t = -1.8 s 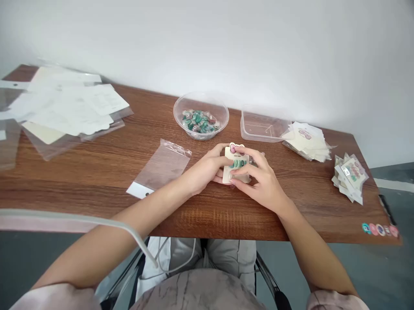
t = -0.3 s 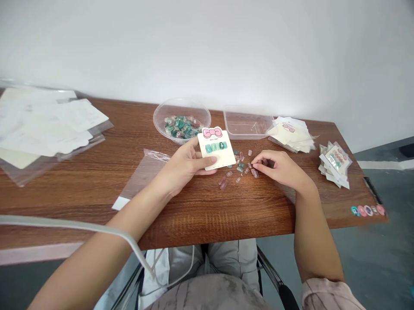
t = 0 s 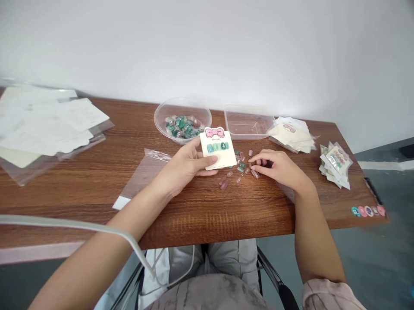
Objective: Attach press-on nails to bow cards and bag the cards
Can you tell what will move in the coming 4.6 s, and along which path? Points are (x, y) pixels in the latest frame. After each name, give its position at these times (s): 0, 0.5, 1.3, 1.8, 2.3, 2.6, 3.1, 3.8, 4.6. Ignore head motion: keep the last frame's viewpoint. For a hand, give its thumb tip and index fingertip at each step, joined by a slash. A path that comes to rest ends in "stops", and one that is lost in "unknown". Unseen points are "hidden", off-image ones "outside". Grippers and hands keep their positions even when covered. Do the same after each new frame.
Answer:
cream nail card with pink bow: (218, 149) (218, 148) (228, 160) (227, 160) (223, 152) stops
translucent pink press-on nail: (252, 170) (251, 168) (229, 171) (235, 172) (229, 183) (227, 185) stops
left hand: (224, 158)/(219, 138) (225, 159)/(220, 138) (232, 166)/(231, 157) (232, 167)/(230, 153) (227, 160)/(223, 148) (228, 165)/(227, 147) (234, 170)/(228, 151) (230, 172)/(230, 151) (232, 172)/(231, 147)
right hand: (252, 167)/(249, 166) (252, 167)/(251, 169) (232, 173)/(230, 173) (235, 173)/(233, 172) (228, 190)/(228, 184) (227, 188)/(227, 186) stops

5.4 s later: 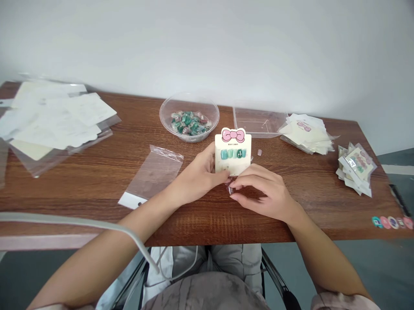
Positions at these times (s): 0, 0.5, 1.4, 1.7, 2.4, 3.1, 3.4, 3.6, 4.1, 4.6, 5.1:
cream nail card with pink bow: (233, 153) (233, 154) (232, 155) (232, 155) (234, 157) (236, 161) stops
translucent pink press-on nail: (231, 190) (230, 191) (230, 192) (230, 190) (239, 177) (235, 177) (235, 177) (234, 177) (235, 176) (234, 176) hidden
left hand: (238, 174)/(240, 145) (238, 176)/(239, 158) (240, 180)/(240, 171) (239, 180)/(241, 164) (235, 156)/(241, 159) (238, 161)/(241, 164) (239, 160)/(243, 165) (238, 160)/(242, 165) (239, 161)/(243, 164) (240, 164)/(243, 165) (245, 180)/(243, 168)
right hand: (233, 193)/(231, 191) (233, 193)/(231, 192) (232, 194)/(232, 193) (232, 192)/(232, 191) (239, 178)/(241, 178) (237, 178)/(236, 178) (236, 178)/(237, 179) (236, 178)/(237, 179) (236, 178)/(236, 180) (235, 177)/(236, 181) (236, 176)/(236, 173)

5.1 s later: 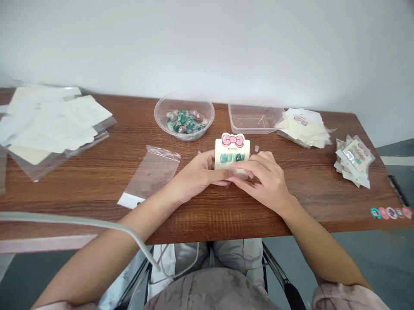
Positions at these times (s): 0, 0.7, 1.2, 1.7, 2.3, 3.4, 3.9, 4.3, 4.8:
cream nail card with pink bow: (232, 158) (212, 136) (214, 138) (216, 140) (224, 151) (229, 157) (229, 157) (229, 158) (219, 146)
translucent pink press-on nail: hidden hidden (253, 164) (254, 163) (245, 168) (231, 170) (230, 172) hidden hidden
left hand: (241, 176)/(239, 164) (223, 150)/(217, 132) (224, 152)/(219, 135) (225, 153)/(220, 137) (233, 163)/(230, 144) (236, 165)/(234, 152) (236, 172)/(235, 153) (239, 173)/(235, 157) (230, 161)/(224, 145)
right hand: (232, 173)/(232, 170) (251, 170)/(259, 169) (254, 167)/(253, 164) (256, 165)/(256, 168) (249, 169)/(246, 168) (236, 171)/(233, 173) (235, 171)/(233, 174) (232, 172)/(233, 173) (256, 154)/(252, 153)

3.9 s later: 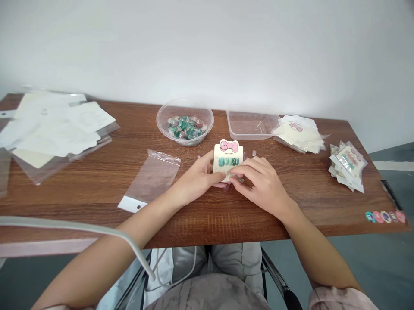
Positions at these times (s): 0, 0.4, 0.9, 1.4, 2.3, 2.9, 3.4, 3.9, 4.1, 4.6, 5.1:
cream nail card with pink bow: (228, 162) (228, 162) (219, 151) (213, 146) (213, 146) (215, 148) (223, 158) stops
translucent pink press-on nail: hidden hidden hidden hidden (242, 161) (242, 159) (232, 172) (231, 172) (231, 172) (231, 172) hidden
left hand: (235, 175)/(233, 157) (237, 177)/(233, 162) (229, 165)/(223, 150) (223, 159)/(218, 145) (224, 160)/(217, 144) (225, 161)/(219, 143) (232, 172)/(230, 155) (234, 172)/(231, 155) (234, 172)/(232, 155) (234, 172)/(231, 157) (238, 172)/(230, 160)
right hand: (234, 175)/(231, 177) (231, 176)/(231, 177) (254, 158)/(249, 158) (242, 164)/(242, 163) (243, 164)/(241, 161) (244, 162)/(242, 161) (235, 173)/(231, 173) (235, 174)/(231, 173) (235, 174)/(231, 173) (233, 173)/(231, 172) (230, 173)/(229, 171)

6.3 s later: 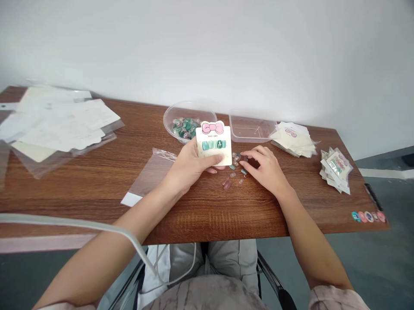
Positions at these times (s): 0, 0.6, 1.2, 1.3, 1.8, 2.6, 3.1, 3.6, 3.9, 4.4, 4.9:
right hand: (242, 161)/(240, 157) (243, 158)/(242, 161) (235, 156)/(234, 153) (235, 156)/(234, 156) (232, 160)/(232, 161) (236, 162)/(235, 165) (233, 163)/(232, 164) (240, 162)/(235, 167) (241, 164)/(232, 167) (226, 170)/(222, 174) (223, 171)/(218, 167)

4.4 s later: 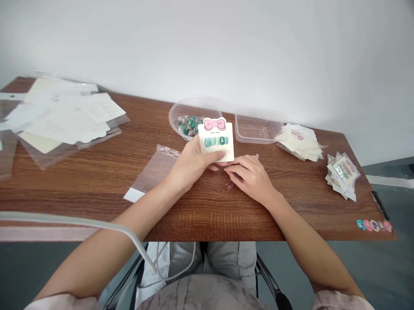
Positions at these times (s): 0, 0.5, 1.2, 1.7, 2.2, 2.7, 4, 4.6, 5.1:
cream nail card with pink bow: (216, 141) (216, 141) (222, 148) (224, 151) (225, 151) (225, 152) (230, 155) (233, 157) (241, 171)
clear decorated press-on nail: hidden hidden hidden hidden hidden hidden hidden (224, 169) (232, 183)
translucent pink press-on nail: hidden hidden hidden hidden hidden hidden hidden (228, 170) (237, 184)
translucent pink press-on nail: hidden hidden hidden hidden hidden hidden hidden (233, 170) (242, 184)
translucent pink press-on nail: hidden hidden hidden hidden hidden hidden hidden (237, 170) (247, 185)
small translucent press-on nail: hidden (224, 169) (238, 165) (236, 164) (234, 164) (234, 165) hidden hidden (251, 186)
left hand: (231, 153)/(221, 140) (230, 153)/(222, 141) (235, 160)/(228, 147) (238, 163)/(232, 148) (239, 163)/(232, 148) (241, 164)/(232, 150) (244, 166)/(235, 153) (231, 146)/(236, 158) (244, 162)/(244, 176)
right hand: (229, 170)/(225, 174) (227, 171)/(221, 167) (241, 167)/(237, 164) (239, 167)/(234, 164) (237, 167)/(234, 165) (236, 167)/(234, 167) (234, 168)/(231, 168) (237, 168)/(233, 165) (256, 158)/(252, 168)

